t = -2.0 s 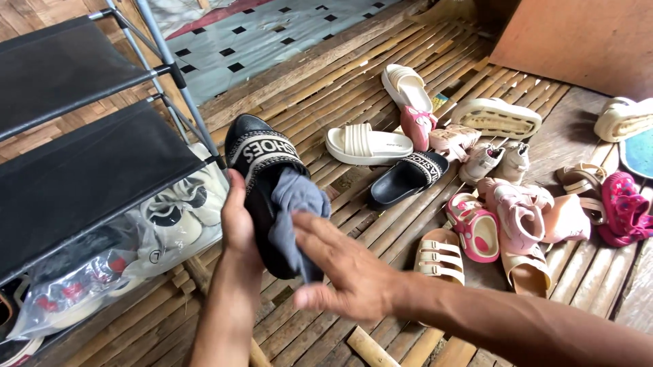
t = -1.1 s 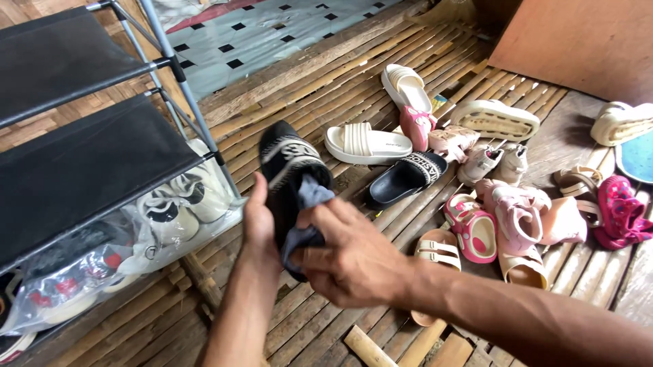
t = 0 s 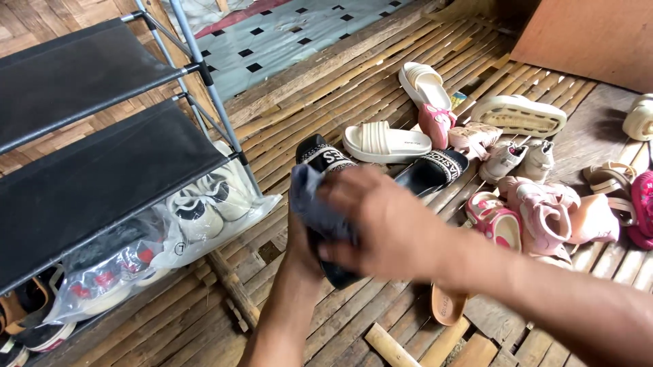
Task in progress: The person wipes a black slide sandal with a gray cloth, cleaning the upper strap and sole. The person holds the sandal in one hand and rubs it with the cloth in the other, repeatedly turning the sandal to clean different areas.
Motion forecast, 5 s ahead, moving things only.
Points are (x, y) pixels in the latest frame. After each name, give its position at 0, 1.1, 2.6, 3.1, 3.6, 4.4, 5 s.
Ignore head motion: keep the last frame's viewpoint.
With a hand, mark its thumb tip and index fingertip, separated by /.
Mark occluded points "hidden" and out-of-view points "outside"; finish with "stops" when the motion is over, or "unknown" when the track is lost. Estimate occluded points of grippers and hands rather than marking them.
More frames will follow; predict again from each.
black slide sandal with lettered strap: (331, 207) (357, 216) (360, 229) (368, 232) (388, 246) (370, 232) (371, 233)
gray cloth: (314, 204) (355, 152) (391, 148) (415, 143) (405, 171) (377, 158) (438, 210)
left hand: (292, 172)/(339, 182) (334, 190)/(362, 211) (333, 198)/(368, 201) (337, 191)/(375, 201) (358, 200)/(397, 216) (335, 186)/(378, 199) (340, 194)/(378, 204)
right hand: (337, 233)/(321, 213) (375, 167)/(372, 146) (378, 146)/(387, 149) (407, 138)/(411, 136) (398, 174)/(406, 180) (394, 189)/(379, 158) (429, 176)/(413, 168)

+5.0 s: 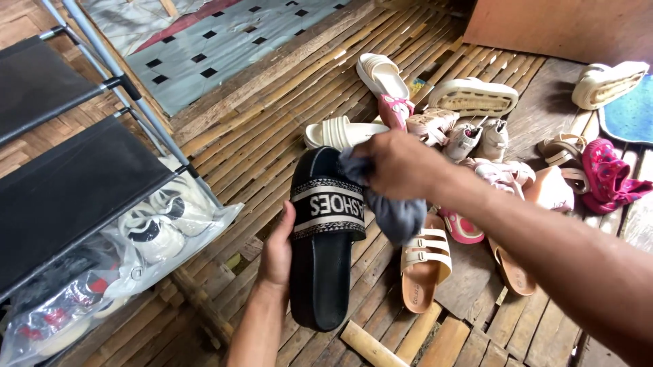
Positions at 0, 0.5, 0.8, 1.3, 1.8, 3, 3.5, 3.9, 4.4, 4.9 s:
black slide sandal with lettered strap: (324, 234) (314, 220) (327, 234) (314, 221) (324, 234) (319, 218) (316, 217) (313, 222) (301, 215) (320, 211)
gray cloth: (388, 202) (297, 190) (322, 183) (311, 213) (276, 221) (286, 176) (347, 146) (315, 201) (329, 222) (331, 135)
left hand: (286, 200)/(329, 204) (265, 191)/(307, 181) (287, 200)/(325, 197) (266, 193)/(310, 186) (299, 196)/(323, 193) (291, 202)/(318, 192) (284, 197)/(335, 190) (290, 203)/(327, 187) (277, 205)/(317, 187) (297, 206)/(324, 205)
right hand: (374, 169)/(359, 164) (311, 230)/(292, 201) (328, 191)/(315, 162) (329, 228)/(305, 209) (322, 230)/(306, 230) (323, 227)/(301, 216) (357, 126)/(334, 128) (303, 226)/(288, 182) (314, 175)/(323, 173) (345, 69)/(333, 66)

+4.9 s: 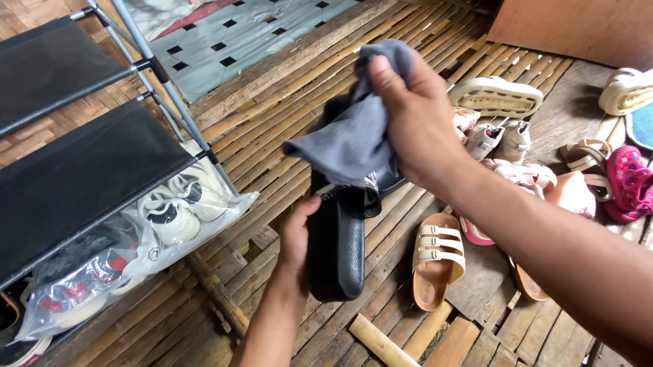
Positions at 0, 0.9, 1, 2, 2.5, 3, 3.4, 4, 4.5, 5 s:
black slide sandal with lettered strap: (339, 204) (334, 218) (335, 219) (334, 217) (339, 211) (323, 196) (295, 196) (298, 196) (317, 187) (346, 202)
gray cloth: (357, 127) (329, 173) (333, 171) (372, 143) (377, 133) (359, 123) (326, 221) (331, 298) (314, 202) (335, 214)
left hand: (316, 198)/(342, 199) (322, 212)/(335, 205) (325, 216)/(336, 207) (303, 207)/(345, 211) (304, 196)/(344, 196) (290, 174)/(320, 173) (275, 168)/(304, 158) (286, 163)/(329, 152) (281, 172)/(321, 164) (300, 187)/(342, 186)
right hand: (377, 61)/(363, 58) (329, 208)/(326, 162) (344, 187)/(345, 161) (377, 152)/(373, 135) (375, 140)/(374, 127) (364, 119)/(355, 115) (342, 260)/(322, 210) (357, 326)/(320, 286) (301, 298)/(312, 199) (339, 201)/(351, 200)

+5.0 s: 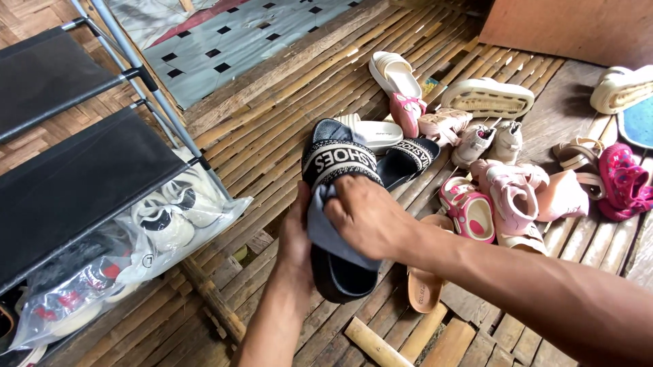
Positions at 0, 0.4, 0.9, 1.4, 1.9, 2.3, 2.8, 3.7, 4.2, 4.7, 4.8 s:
black slide sandal with lettered strap: (340, 204) (328, 198) (323, 189) (264, 190) (325, 208) (279, 186) (307, 201) (339, 211) (298, 187) (296, 194) (301, 196)
gray cloth: (329, 216) (323, 207) (314, 199) (271, 206) (323, 220) (285, 206) (312, 226) (333, 171) (328, 202) (336, 263) (355, 228)
left hand: (294, 190)/(336, 188) (288, 180)/(323, 173) (274, 170)/(314, 164) (227, 183)/(265, 167) (282, 187)/(310, 184) (243, 179)/(277, 171) (265, 183)/(282, 176) (302, 185)/(321, 173) (252, 179)/(291, 171) (251, 181)/(291, 172) (255, 177)/(310, 167)
right hand: (332, 203)/(344, 203) (303, 214)/(323, 193) (276, 179)/(321, 190) (261, 268)/(275, 211) (285, 187)/(326, 206) (273, 235)/(288, 191) (283, 206)/(310, 176) (306, 171)/(306, 148) (319, 176)/(330, 161) (319, 258)/(322, 241) (339, 202)/(330, 198)

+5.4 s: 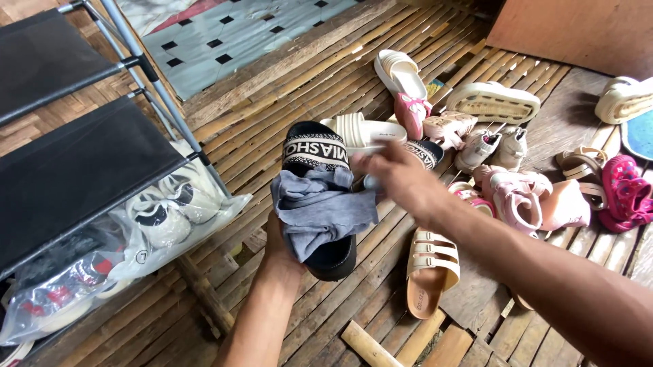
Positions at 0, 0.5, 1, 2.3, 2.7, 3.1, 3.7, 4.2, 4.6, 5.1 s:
black slide sandal with lettered strap: (318, 196) (352, 151) (337, 159) (325, 168) (335, 183) (339, 186) (327, 178) (326, 150) (336, 168) (347, 159)
gray cloth: (320, 210) (352, 185) (282, 93) (287, 129) (320, 131) (326, 122) (280, 118) (275, 128) (322, 115) (352, 160)
left hand: (279, 178)/(320, 175) (344, 159)/(331, 126) (287, 101)/(267, 77) (291, 107)/(279, 111) (325, 137)/(323, 133) (322, 139)/(323, 134) (288, 118)/(283, 129) (292, 109)/(277, 119) (333, 136)/(329, 119) (373, 191)/(383, 185)
right hand: (362, 144)/(362, 138) (360, 166)/(346, 169) (343, 167)/(343, 154) (328, 179)/(339, 168) (332, 185)/(356, 169) (337, 195)/(362, 170) (338, 191)/(355, 162) (336, 159)/(358, 151) (345, 176)/(355, 168) (378, 147)/(366, 147)

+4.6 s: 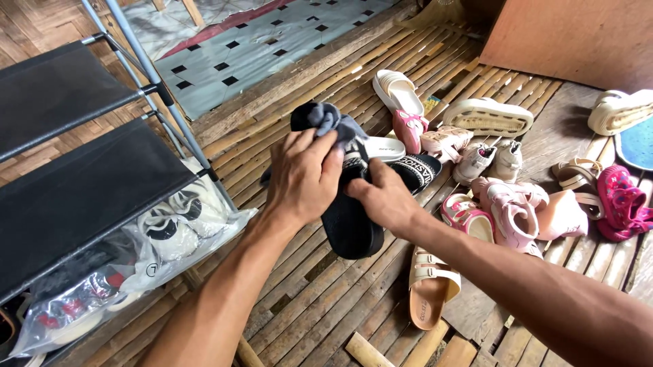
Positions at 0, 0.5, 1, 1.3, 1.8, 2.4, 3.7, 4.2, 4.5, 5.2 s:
black slide sandal with lettered strap: (342, 180) (352, 172) (338, 176) (337, 184) (340, 171) (330, 171) (307, 186) (317, 190) (304, 185) (322, 184)
gray cloth: (329, 131) (358, 172) (330, 158) (345, 210) (358, 188) (343, 182) (318, 187) (309, 174) (301, 188) (308, 176)
left hand: (338, 150)/(335, 134) (378, 201)/(387, 195) (332, 175)/(320, 176) (365, 156)/(358, 175) (344, 178)/(334, 166) (305, 149)/(339, 157) (269, 179)/(310, 165) (283, 189)/(322, 178) (272, 183)/(311, 169) (288, 182)/(323, 174)
right hand: (351, 187)/(360, 180) (382, 160)/(371, 160) (353, 165)/(345, 176) (363, 165)/(344, 173) (365, 166)/(349, 166) (359, 160)/(332, 167) (318, 205)/(318, 166) (322, 194)/(319, 175) (316, 209)/(299, 175) (315, 177)/(322, 164)

